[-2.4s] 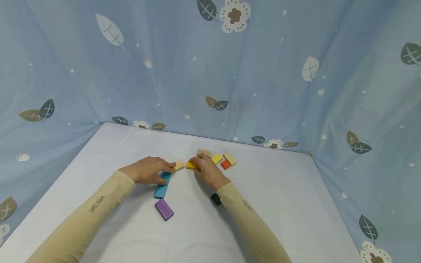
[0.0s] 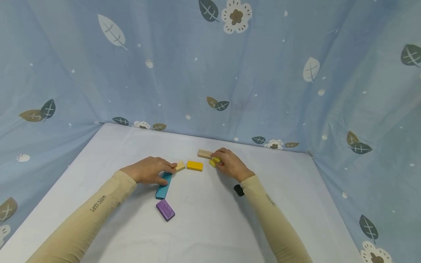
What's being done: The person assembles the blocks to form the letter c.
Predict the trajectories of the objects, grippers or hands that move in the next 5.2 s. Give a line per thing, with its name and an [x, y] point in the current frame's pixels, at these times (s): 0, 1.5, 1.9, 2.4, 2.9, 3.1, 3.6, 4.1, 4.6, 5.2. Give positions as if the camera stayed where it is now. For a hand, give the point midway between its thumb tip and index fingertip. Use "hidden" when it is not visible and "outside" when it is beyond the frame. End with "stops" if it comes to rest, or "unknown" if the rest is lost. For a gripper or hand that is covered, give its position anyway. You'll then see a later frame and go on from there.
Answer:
light yellow block: [214, 161] [213, 161] [213, 162] [212, 165] [211, 168] [210, 169] [205, 175] [201, 181] [197, 191] [191, 207]
right hand: [212, 162] [209, 163] [207, 165] [206, 167] [204, 170] [204, 172] [199, 178] [195, 184] [190, 194] [184, 210]

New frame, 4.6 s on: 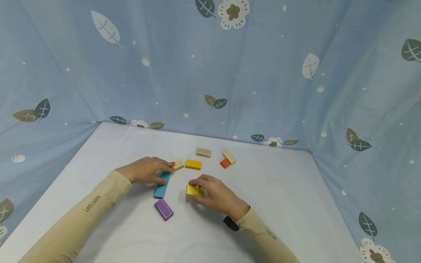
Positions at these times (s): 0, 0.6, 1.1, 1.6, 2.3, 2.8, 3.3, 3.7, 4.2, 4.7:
light yellow block: [195, 191] [189, 206] [186, 212] [184, 214] stops
right hand: [188, 193] [182, 209] [178, 216] [176, 219] [175, 220] [175, 219] [175, 220] [177, 211] [182, 203] [189, 189]

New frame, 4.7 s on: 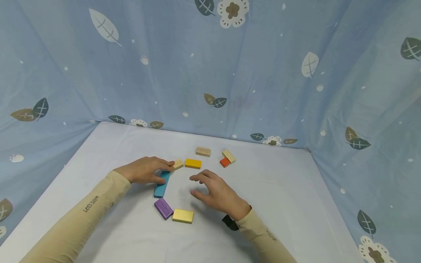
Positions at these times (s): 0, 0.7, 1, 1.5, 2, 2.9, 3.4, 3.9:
right hand: [189, 188] [201, 166] [204, 161] [208, 151] [203, 144] [199, 144] [197, 147] [198, 149]

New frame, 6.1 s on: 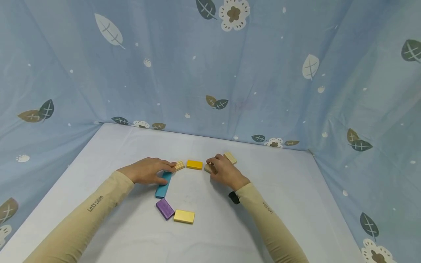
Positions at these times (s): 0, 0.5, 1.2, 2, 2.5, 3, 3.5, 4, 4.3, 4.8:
right hand: [208, 169] [208, 170] [208, 169] [207, 171] [207, 170] [218, 157] [229, 156] [228, 162] [231, 163] [232, 166]

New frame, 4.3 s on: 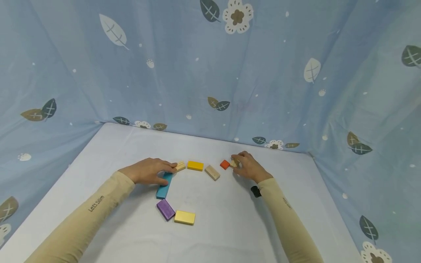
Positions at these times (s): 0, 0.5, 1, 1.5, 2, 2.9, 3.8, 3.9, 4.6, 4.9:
pale wooden block: [235, 164] [236, 165] [237, 167] [235, 168] [226, 173] [209, 203] [206, 212] stops
right hand: [232, 164] [233, 167] [235, 169] [232, 170] [222, 178] [205, 208] [203, 217] stops

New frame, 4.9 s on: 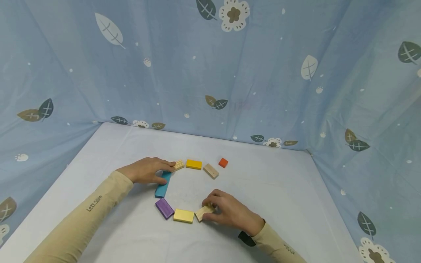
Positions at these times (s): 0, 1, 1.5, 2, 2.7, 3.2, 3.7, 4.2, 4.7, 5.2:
small red block: [223, 163] [223, 163] [223, 163] [223, 163] [223, 163] [224, 162] [227, 156] [227, 158] [227, 161] [227, 171]
right hand: [201, 215] [216, 185] [225, 167] [223, 162] [220, 163] [221, 163] [224, 157] [224, 159] [224, 164] [223, 175]

